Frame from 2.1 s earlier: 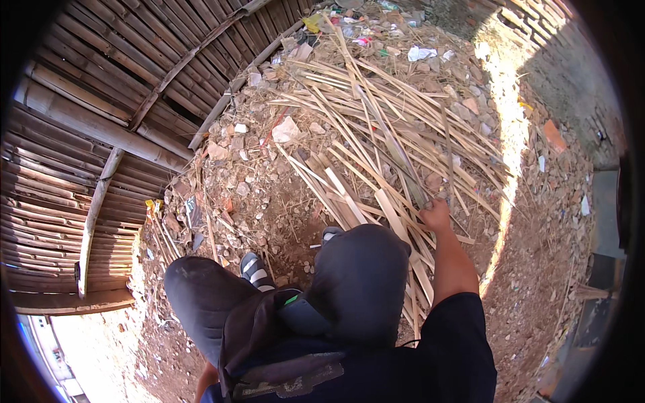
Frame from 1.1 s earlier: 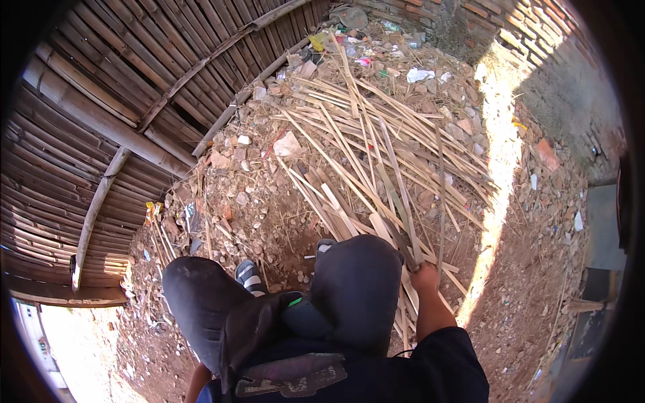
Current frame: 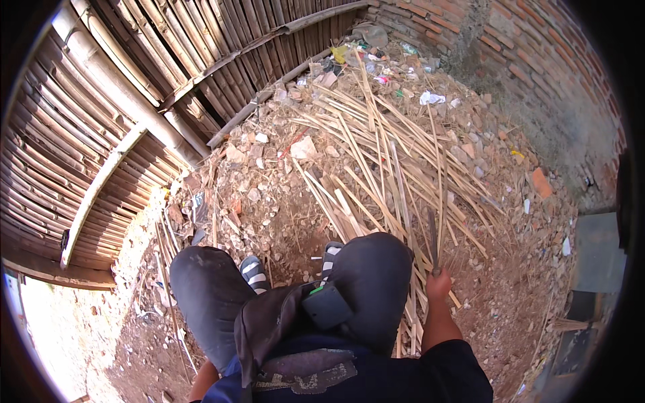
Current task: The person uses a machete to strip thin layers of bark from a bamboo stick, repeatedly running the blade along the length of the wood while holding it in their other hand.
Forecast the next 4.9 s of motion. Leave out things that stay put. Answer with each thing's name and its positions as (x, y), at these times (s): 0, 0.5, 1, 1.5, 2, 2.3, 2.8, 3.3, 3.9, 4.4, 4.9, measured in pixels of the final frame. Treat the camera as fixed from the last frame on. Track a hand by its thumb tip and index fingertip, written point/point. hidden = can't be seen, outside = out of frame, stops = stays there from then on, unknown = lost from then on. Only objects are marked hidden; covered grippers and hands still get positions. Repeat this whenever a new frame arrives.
machete: (433, 240) (436, 231) (438, 228) (348, 320) (357, 312) (388, 268) (285, 206) (224, 204) (232, 223) (236, 208) (238, 206)
thin bamboo stick: (440, 189) (428, 169) (339, 127) (219, 270) (208, 267) (209, 267) (239, 224) (219, 236) (221, 265) (218, 268) (220, 271)
left hand: (228, 343)/(225, 344) (186, 313)/(189, 316) (172, 266)/(166, 261) (213, 257)/(206, 240) (195, 264)/(183, 241) (196, 277)/(188, 265) (199, 305)/(193, 311) (198, 319)/(195, 323) (199, 317)/(195, 326) (198, 314)/(194, 324) (201, 319)/(196, 327)
right hand: (433, 274)/(437, 272) (435, 268)/(439, 269) (432, 264)/(441, 258) (401, 316)/(398, 305) (410, 320)/(406, 308) (450, 274)/(451, 265) (348, 228)/(356, 214) (279, 216)/(285, 201) (285, 229)/(287, 213) stops

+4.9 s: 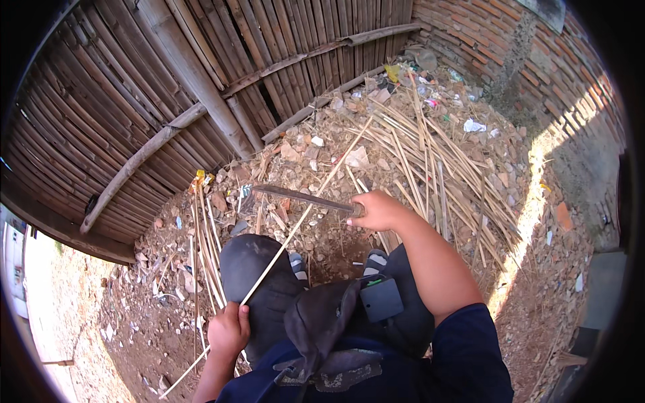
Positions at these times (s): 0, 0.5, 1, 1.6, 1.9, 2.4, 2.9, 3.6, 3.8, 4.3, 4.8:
machete: (305, 198) (300, 210) (312, 181) (319, 176) (326, 176) (324, 172) (327, 172) (301, 192) (307, 192) (325, 158) (301, 193)
thin bamboo stick: (274, 260) (280, 263) (281, 261) (282, 260) (283, 259) (280, 260) (282, 255) (275, 238) (275, 240) (276, 238) (279, 246)
right hand: (351, 224)/(355, 209) (348, 229)/(351, 216) (351, 218)/(355, 198) (358, 210)/(359, 193) (360, 212)/(362, 199) (361, 204)/(365, 194) (365, 207)/(363, 193) (349, 215)/(353, 198) (356, 209)/(362, 194) (365, 197)/(367, 184) (355, 216)/(355, 204)

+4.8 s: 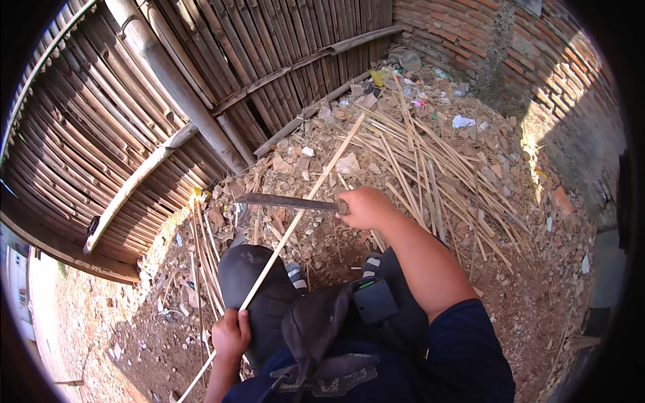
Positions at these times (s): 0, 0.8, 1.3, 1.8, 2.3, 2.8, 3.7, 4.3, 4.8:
machete: (290, 203) (289, 218) (292, 205) (294, 210) (306, 181) (302, 185) (310, 177) (324, 163) (316, 173)
right hand: (345, 220)/(344, 209) (345, 223)/(347, 211) (345, 219)/(349, 206) (347, 219)/(347, 209) (351, 209)/(354, 197) (345, 209)/(349, 197) (350, 211)/(352, 200) (353, 200)/(358, 190) (351, 208)/(354, 197)

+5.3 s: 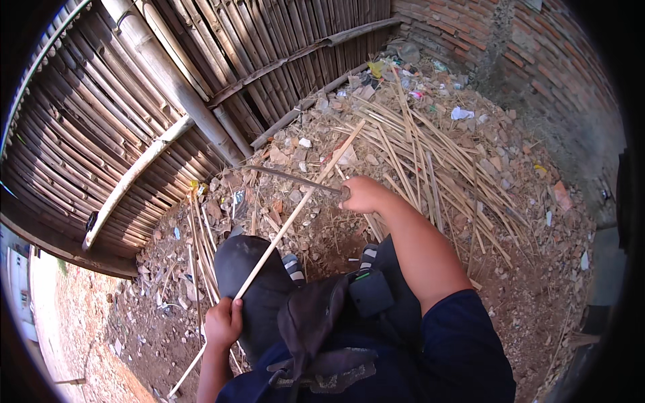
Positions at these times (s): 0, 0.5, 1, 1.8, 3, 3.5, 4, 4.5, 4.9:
machete: (296, 179) (287, 197) (282, 199) (324, 150) (284, 206) (289, 201) (297, 176) (304, 168) (296, 187)
right hand: (342, 207)/(342, 193) (339, 212)/(341, 200) (337, 212)/(336, 197) (352, 190)/(358, 176) (336, 218)/(336, 202) (337, 213)/(337, 200) (341, 207)/(344, 194) (343, 203)/(346, 188) (341, 211)/(343, 197)

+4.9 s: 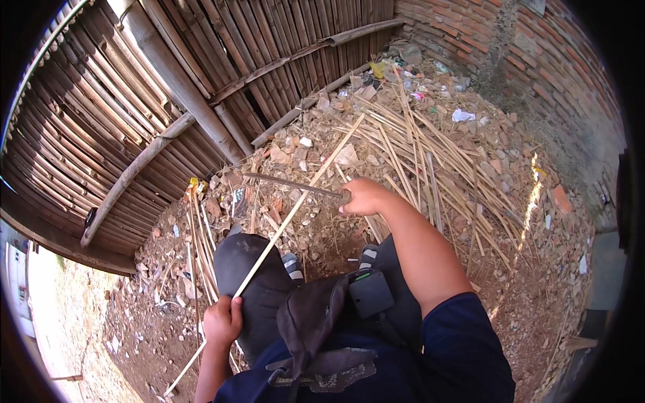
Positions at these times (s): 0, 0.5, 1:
machete: (297, 185) (287, 196) (303, 170)

